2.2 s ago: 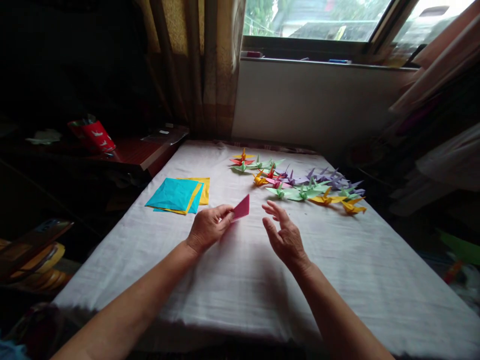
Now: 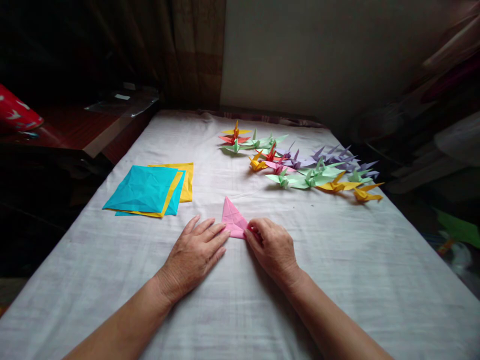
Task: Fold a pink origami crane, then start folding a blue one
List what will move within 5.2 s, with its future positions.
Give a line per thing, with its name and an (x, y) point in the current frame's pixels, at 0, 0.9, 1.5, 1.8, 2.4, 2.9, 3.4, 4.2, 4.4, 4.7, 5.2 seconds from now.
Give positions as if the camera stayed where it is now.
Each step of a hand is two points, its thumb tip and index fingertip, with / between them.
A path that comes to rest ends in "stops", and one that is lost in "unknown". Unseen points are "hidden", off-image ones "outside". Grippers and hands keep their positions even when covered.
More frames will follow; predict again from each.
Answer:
pink folded origami paper: (233, 221) (234, 225) (232, 222) (232, 222) (230, 225) (228, 225) (228, 238) (247, 220) stops
left hand: (224, 247)/(232, 234) (220, 247)/(229, 236) (219, 245)/(226, 239) (220, 245)/(226, 240) (225, 229)/(224, 214) (225, 236)/(220, 213) (224, 241)/(224, 214) (200, 216)/(197, 205) (198, 216)/(197, 206) (203, 220)/(203, 213) (205, 222)/(206, 215)
right hand: (247, 229)/(249, 231) (257, 234)/(260, 237) (244, 222)/(242, 220) (243, 223)/(241, 221) (239, 232)/(236, 227) (237, 234)/(234, 235) (240, 239)/(232, 233) (270, 208)/(264, 214) (277, 209)/(269, 210) stops

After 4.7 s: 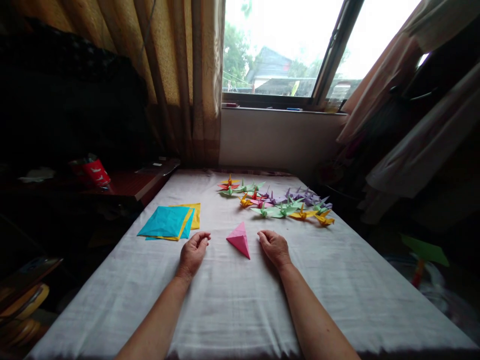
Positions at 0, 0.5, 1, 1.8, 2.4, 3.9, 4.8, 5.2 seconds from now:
left hand: (209, 236)/(209, 234) (211, 239)/(211, 236) (209, 239)/(212, 236) (231, 241)/(228, 232) (230, 242)/(229, 240) (230, 240)/(235, 225) (232, 246)/(237, 239) (226, 255)/(229, 242)
right hand: (260, 232)/(256, 235) (260, 232)/(255, 235) (260, 232)/(256, 236) (245, 232)/(241, 233) (239, 237)/(237, 240) (238, 236)/(240, 238) (241, 238)/(241, 239) (243, 237)/(240, 235)

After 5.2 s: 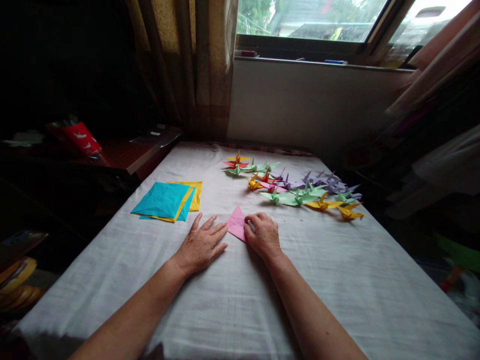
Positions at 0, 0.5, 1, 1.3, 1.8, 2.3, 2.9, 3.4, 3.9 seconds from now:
pink folded origami paper: (237, 224) (237, 223) (238, 223) (233, 222) (229, 225) (234, 222) (232, 223) (228, 226) (229, 230)
left hand: (226, 244)/(231, 230) (225, 240)/(230, 229) (225, 240)/(230, 229) (223, 231)/(224, 219) (224, 226)/(221, 216) (222, 228)/(223, 219) (224, 230)/(225, 226) (226, 225)/(226, 229) (225, 225)/(226, 224)
right hand: (247, 225)/(244, 222) (245, 225)/(241, 218) (244, 222)/(244, 211) (239, 222)/(241, 211) (234, 226)/(232, 231) (240, 221)/(238, 227) (237, 224)/(235, 229) (229, 230)/(229, 234) (230, 228)/(230, 232)

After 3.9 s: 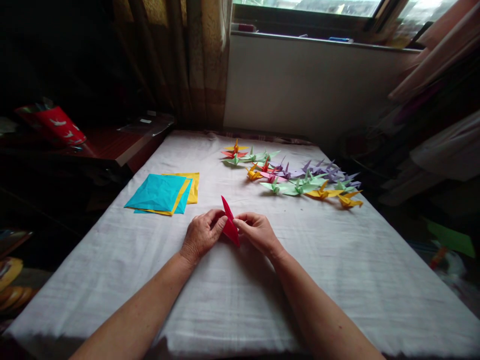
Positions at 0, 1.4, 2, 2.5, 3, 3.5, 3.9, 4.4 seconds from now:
pink folded origami paper: (229, 222) (241, 210) (237, 210) (238, 211) (238, 217) stops
left hand: (225, 217)/(226, 216) (229, 214)/(230, 211) (227, 212)/(225, 206) (227, 213)/(226, 209) (228, 215)/(235, 204) (227, 215)/(239, 211) stops
right hand: (231, 221)/(231, 224) (247, 219)/(243, 219) (246, 212)/(240, 213) (244, 213)/(241, 217) (241, 215)/(240, 220) (240, 215)/(240, 221) (242, 213)/(242, 220) (248, 211)/(245, 218)

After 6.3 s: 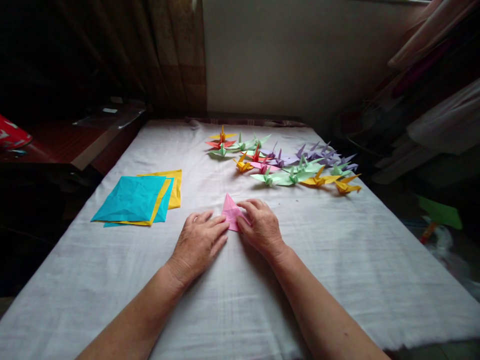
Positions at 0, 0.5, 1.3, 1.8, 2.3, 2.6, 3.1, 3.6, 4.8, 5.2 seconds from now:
pink folded origami paper: (231, 213) (226, 215) (234, 217) (234, 214) (235, 217) (234, 217) (234, 218) (234, 218) (236, 220) (238, 220)
left hand: (225, 237)/(232, 227) (227, 258)/(231, 226) (224, 256)/(230, 225) (236, 240)/(242, 227) (230, 216)/(234, 200) (229, 216)/(234, 201) (227, 224)/(230, 223) (225, 243)/(230, 222) (233, 242)/(233, 221) (233, 227)/(237, 212)
right hand: (238, 216)/(235, 206) (229, 214)/(221, 202) (252, 244)/(246, 223) (248, 258)/(240, 233) (246, 259)/(239, 234) (245, 261)/(238, 235) (246, 264)/(236, 241) (243, 266)/(233, 236) (248, 272)/(239, 242) (247, 273)/(239, 242)

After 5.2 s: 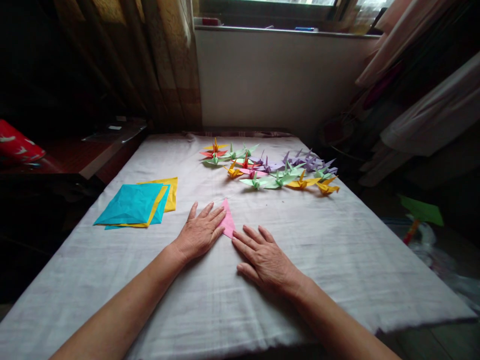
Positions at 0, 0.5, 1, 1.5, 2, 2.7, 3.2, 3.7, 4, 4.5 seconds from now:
pink folded origami paper: (227, 220) (224, 219) (223, 219) (224, 218) (221, 218) (220, 219) (221, 218) (220, 216) (218, 212) (227, 222)
left hand: (223, 226)/(228, 213) (216, 222)/(217, 210) (216, 223)/(216, 213) (215, 223)/(216, 212) (213, 220)/(212, 205) (214, 230)/(216, 222) (216, 227)/(217, 224) (213, 226)/(218, 224) (209, 219)/(215, 214) (222, 232)/(227, 221)
right hand: (235, 267)/(228, 240) (235, 238)/(233, 229) (232, 237)/(231, 225) (233, 238)/(230, 224) (234, 238)/(230, 225) (233, 238)/(229, 225) (233, 238)/(228, 222) (234, 231)/(226, 223) (237, 218)/(231, 218) (227, 213)/(228, 222)

